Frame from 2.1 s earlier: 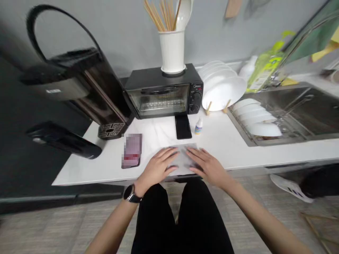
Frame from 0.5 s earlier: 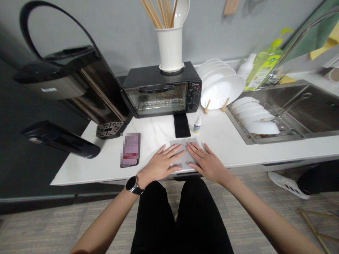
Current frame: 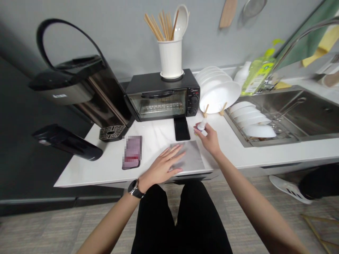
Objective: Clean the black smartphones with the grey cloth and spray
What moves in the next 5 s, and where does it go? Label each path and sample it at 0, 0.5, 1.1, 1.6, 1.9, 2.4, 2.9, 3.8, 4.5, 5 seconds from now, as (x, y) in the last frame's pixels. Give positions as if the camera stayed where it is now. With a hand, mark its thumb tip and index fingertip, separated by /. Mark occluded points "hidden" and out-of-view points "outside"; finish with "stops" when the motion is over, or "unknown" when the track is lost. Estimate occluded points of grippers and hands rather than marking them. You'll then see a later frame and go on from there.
small white spray bottle: (202, 127) (200, 172) (218, 183) (198, 151) (195, 151) (196, 151) (200, 160) (215, 120) stops
left hand: (182, 170)/(186, 153) (202, 170)/(191, 166) (168, 147)/(165, 159) (166, 146)/(164, 158) (166, 146)/(164, 159) (166, 146)/(165, 158) (180, 154)/(174, 158) (180, 158)/(181, 145) (179, 165)/(180, 143) (175, 139)/(176, 136)
right hand: (194, 128)/(195, 125) (191, 176)/(192, 170) (214, 173)/(203, 168) (194, 153)/(186, 145) (192, 153)/(186, 148) (193, 153)/(187, 147) (199, 165)/(189, 154) (209, 122)/(219, 107) (192, 160)/(189, 144) (193, 145)/(191, 139)

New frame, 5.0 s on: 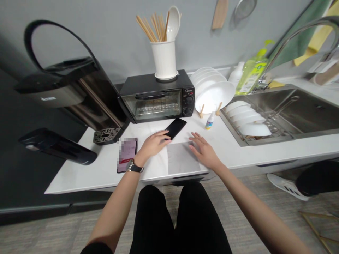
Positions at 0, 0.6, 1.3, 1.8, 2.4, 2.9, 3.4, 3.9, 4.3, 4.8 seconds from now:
black smartphone: (175, 128) (179, 128) (184, 132) (182, 126) (183, 125) (182, 124) (174, 117) (159, 110) (175, 131) (178, 133)
translucent black-edged phone case: hidden hidden hidden hidden hidden hidden (181, 127) (185, 131) (184, 135) (183, 134)
left hand: (171, 141)/(172, 138) (177, 138)/(174, 124) (180, 140)/(180, 126) (179, 136)/(177, 119) (182, 134)/(177, 118) (181, 134)/(179, 118) (178, 126)/(171, 114) (164, 121)/(159, 107) (176, 139)/(182, 126) (167, 140)/(167, 124)
right hand: (190, 147)/(188, 140) (192, 128)/(191, 125) (193, 119)/(186, 123) (196, 115)/(185, 119) (195, 116)/(188, 119) (192, 117)/(191, 115) (188, 121)/(186, 116) (195, 119)/(195, 114) (193, 120)/(193, 115) (196, 123)/(197, 119)

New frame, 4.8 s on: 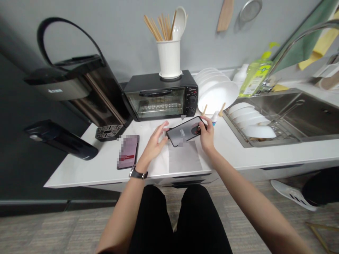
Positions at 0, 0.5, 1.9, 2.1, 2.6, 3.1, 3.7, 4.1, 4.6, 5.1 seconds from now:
grey cleaning cloth: (184, 157) (184, 157) (184, 151) (195, 144) (181, 152) (173, 148) (191, 145) (183, 154) (171, 151) (195, 149)
translucent black-edged phone case: (185, 131) (171, 153) (183, 152) stops
left hand: (169, 136)/(169, 120) (164, 160)/(160, 149) (176, 162)/(173, 139) (176, 162)/(174, 139) (175, 163)/(172, 138) (175, 161)/(173, 138) (176, 162)/(174, 138) (174, 164)/(172, 139) (173, 161)/(172, 139) (176, 165)/(175, 140)
right hand: (198, 120)/(199, 117) (194, 142)/(194, 139) (184, 168)/(179, 157) (193, 161)/(192, 148) (179, 171)/(176, 160) (164, 167)/(167, 154) (179, 161)/(183, 148) (182, 170)/(181, 160) (159, 168)/(169, 156) (191, 162)/(194, 150)

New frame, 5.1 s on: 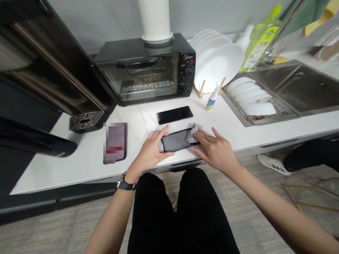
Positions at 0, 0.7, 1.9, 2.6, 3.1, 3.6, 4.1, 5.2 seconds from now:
grey cleaning cloth: (193, 134) (194, 133) (164, 141) (165, 139) (191, 135) (172, 144) (166, 142) (185, 141)
left hand: (173, 153)/(169, 125) (173, 152)/(168, 125) (166, 151)/(164, 125) (169, 150)/(166, 125) (173, 152)/(169, 125) (172, 154)/(166, 126) (167, 151)/(167, 126) (171, 155)/(167, 128)
right hand: (190, 150)/(192, 135) (194, 150)/(193, 138) (147, 168)/(158, 150) (151, 160)/(162, 145) (189, 147)/(192, 134) (170, 165)/(171, 152) (149, 160)/(161, 148) (190, 156)/(189, 146)

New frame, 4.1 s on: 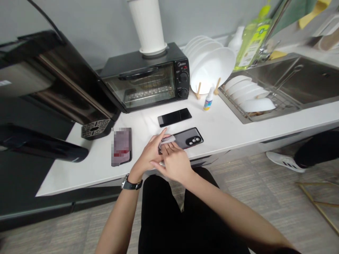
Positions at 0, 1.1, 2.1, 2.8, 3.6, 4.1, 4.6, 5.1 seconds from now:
grey cleaning cloth: (167, 143) (185, 141) (168, 144) (165, 145) (180, 147) (172, 148) (171, 145) (183, 142)
left hand: (169, 151)/(168, 128) (173, 155)/(167, 130) (172, 152)/(169, 129) (169, 152)/(169, 129) (169, 152)/(169, 128) (170, 150)/(169, 127) (174, 150)/(173, 128) (176, 151)/(173, 130)
right hand: (152, 160)/(163, 149) (190, 154)/(189, 145) (153, 163)/(163, 150) (153, 166)/(161, 152) (177, 160)/(178, 147) (164, 158)/(166, 150) (162, 154)/(166, 148) (172, 148)/(180, 139)

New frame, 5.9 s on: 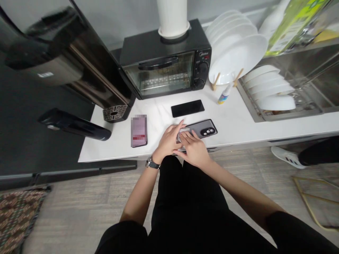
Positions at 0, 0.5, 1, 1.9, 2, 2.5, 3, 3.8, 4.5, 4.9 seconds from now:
grey cleaning cloth: (183, 135) (200, 131) (206, 129) (183, 136) (184, 137) (185, 131) (205, 128) (182, 134) (187, 134) (203, 131)
right hand: (174, 150)/(177, 136) (190, 143)/(196, 127) (204, 141)/(205, 126) (169, 151)/(178, 134) (176, 154)/(179, 139) (168, 147)/(181, 130) (196, 141)/(200, 127) (168, 150)/(177, 133) (177, 154)/(181, 138) (191, 142)/(198, 128)

